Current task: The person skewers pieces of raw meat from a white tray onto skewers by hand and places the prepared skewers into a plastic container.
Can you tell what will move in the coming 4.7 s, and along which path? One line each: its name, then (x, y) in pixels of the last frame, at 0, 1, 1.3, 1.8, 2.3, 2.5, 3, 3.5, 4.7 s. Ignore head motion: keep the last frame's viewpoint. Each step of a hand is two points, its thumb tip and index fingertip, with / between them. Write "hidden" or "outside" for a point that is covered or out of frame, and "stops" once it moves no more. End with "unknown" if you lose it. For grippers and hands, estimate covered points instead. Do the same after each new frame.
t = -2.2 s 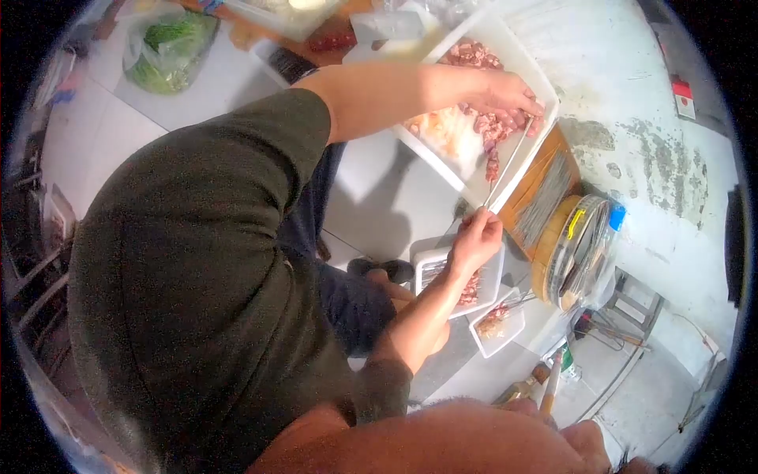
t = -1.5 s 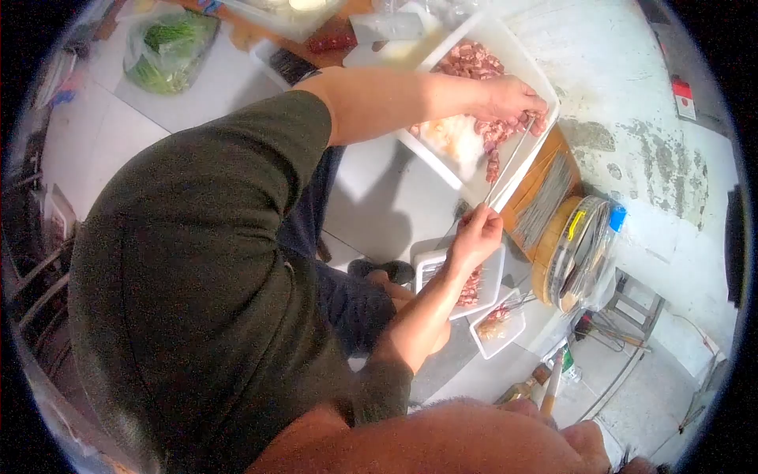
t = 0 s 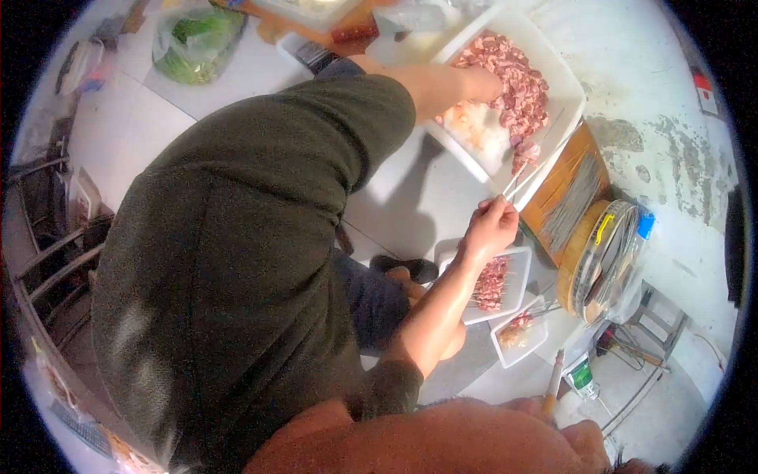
metal skewer with meat and fat: (525, 162) (519, 164) (520, 159) (519, 150) (520, 149) (520, 149) (521, 148) (523, 147) (526, 142)
bare metal skewer: (533, 173) (531, 171) (533, 166) (530, 158) stops
left hand: (486, 94)/(488, 95) (543, 86)/(544, 89) (553, 87)/(556, 96) (555, 86)/(556, 90) (558, 90)/(560, 95) (559, 91)/(560, 97) (559, 89)/(561, 95) (559, 89)/(560, 100) (561, 87)/(562, 102)

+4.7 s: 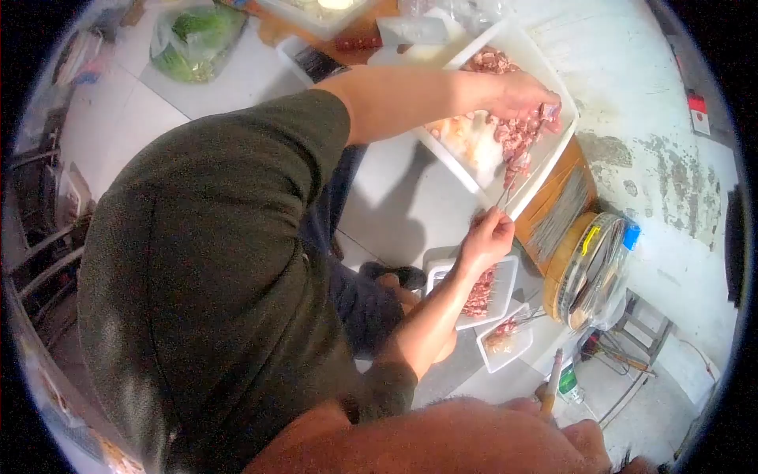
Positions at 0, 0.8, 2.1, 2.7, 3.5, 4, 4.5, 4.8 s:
metal skewer with meat and fat: (521, 161) (519, 156) (531, 161) (523, 155) (529, 163) (533, 159) (532, 166) (541, 176)
bare metal skewer: (529, 174) (528, 170) (540, 165) (533, 164) (539, 168) (541, 169) (541, 176) (554, 183)
left hand: (559, 110)/(558, 124) (557, 115)/(558, 125) (556, 134)/(550, 147) (555, 113)/(553, 126) (547, 149)/(542, 162) (523, 117)/(527, 117) (467, 116)/(471, 112) (483, 124)/(484, 122)
right hand: (498, 208)/(490, 218) (496, 201)/(487, 209) (506, 200)/(498, 210) (502, 196)/(493, 205) (510, 196)/(502, 203) (509, 198)/(501, 203) (504, 208)/(499, 213) (510, 215)/(505, 218)

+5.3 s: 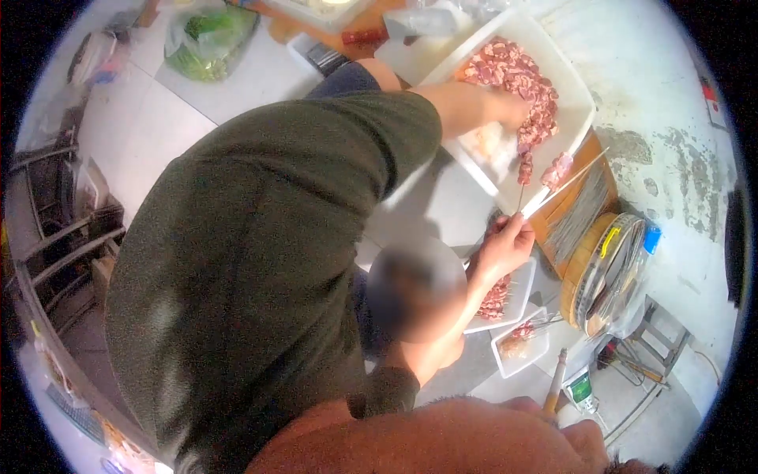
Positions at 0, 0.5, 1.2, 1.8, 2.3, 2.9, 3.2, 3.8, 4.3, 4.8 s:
metal skewer with meat and fat: (555, 173) (555, 178) (539, 162) (539, 159) (541, 158) (539, 155) (538, 152) (534, 148) stops
bare metal skewer: (568, 182) (569, 188) (546, 177) (546, 172) (549, 170) (548, 168) (547, 165) (543, 162) stops
left hand: (513, 126)/(513, 122) (499, 140)/(495, 136) (553, 95)/(559, 108) (562, 109)/(571, 117) (565, 109)/(572, 112) (566, 109)/(567, 110) (563, 100)/(565, 103) (565, 98)/(565, 105) (565, 96)/(566, 97) (561, 98)/(564, 99)
right hand: (522, 214)/(515, 218) (521, 221)/(514, 225) (509, 215)/(498, 222) (510, 211)/(501, 218) (508, 212)/(500, 219) (509, 208)/(499, 216) (509, 206)/(498, 215) (506, 203)/(497, 212) stops

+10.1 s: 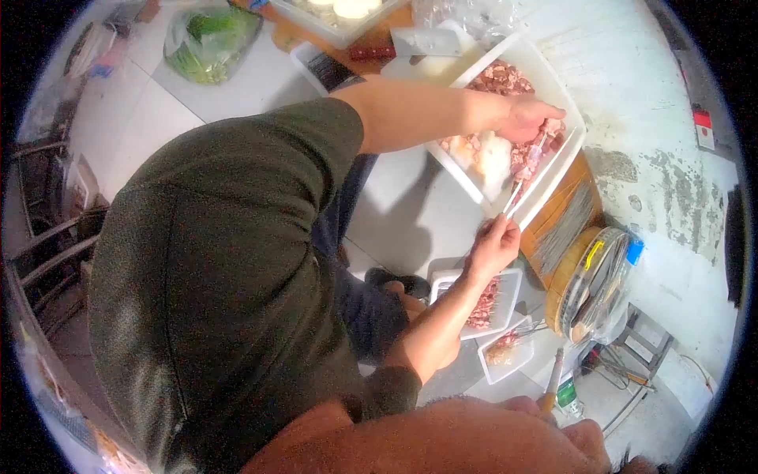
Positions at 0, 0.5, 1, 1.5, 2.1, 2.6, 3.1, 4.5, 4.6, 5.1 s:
metal skewer with meat and fat: (532, 159) (529, 157) (531, 163) (534, 165) (538, 166) (538, 165) (537, 161) (535, 166) (535, 167) (526, 175)
left hand: (565, 114)/(568, 134) (562, 120)/(564, 132) (559, 139)/(559, 160) (562, 147)/(561, 166) (558, 157)/(559, 165) (556, 156)/(557, 165) (558, 142)/(558, 148) (549, 152)/(544, 159) (553, 158)/(550, 163) (550, 123)/(543, 126)
right hand: (505, 215)/(498, 224) (502, 212)/(494, 221) (506, 208)/(498, 216) (504, 210)/(506, 209) (511, 208)/(506, 214) (511, 206)/(505, 213) (512, 207)/(505, 214) (512, 206)/(505, 215) (515, 208)/(507, 216) (525, 221)/(524, 227)

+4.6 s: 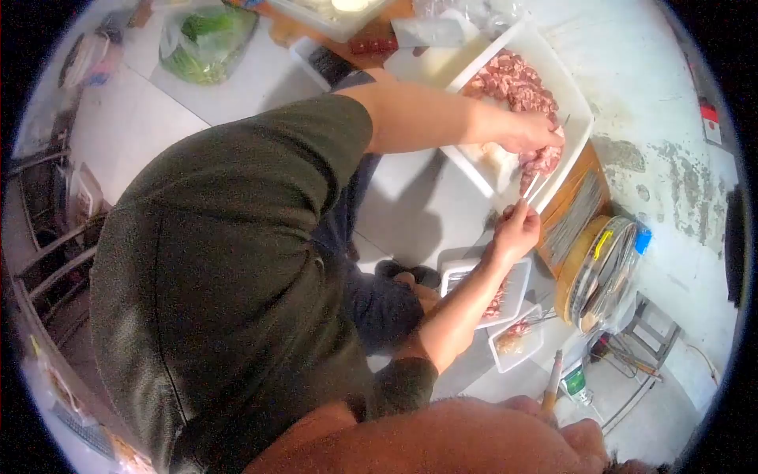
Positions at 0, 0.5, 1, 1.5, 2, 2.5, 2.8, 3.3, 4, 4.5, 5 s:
metal skewer with meat and fat: (545, 160) (535, 167) (528, 172) (542, 202) (521, 250) (506, 280) (499, 293) (506, 307) stops
metal skewer with red meat: (526, 180) (525, 179) (523, 180) (532, 201) (513, 249) (498, 279) (491, 292) (501, 315) stops
bare metal skewer: (551, 174) (545, 171) (536, 174) (556, 221) (541, 273) (529, 306) (523, 320) (582, 287) (537, 223) (534, 203) (539, 199)
left hand: (562, 150)/(559, 155) (558, 115)/(551, 118) stops
right hand: (525, 202)/(518, 210) (534, 213)/(534, 219) (526, 216)/(527, 222) (534, 260)/(530, 265) unknown

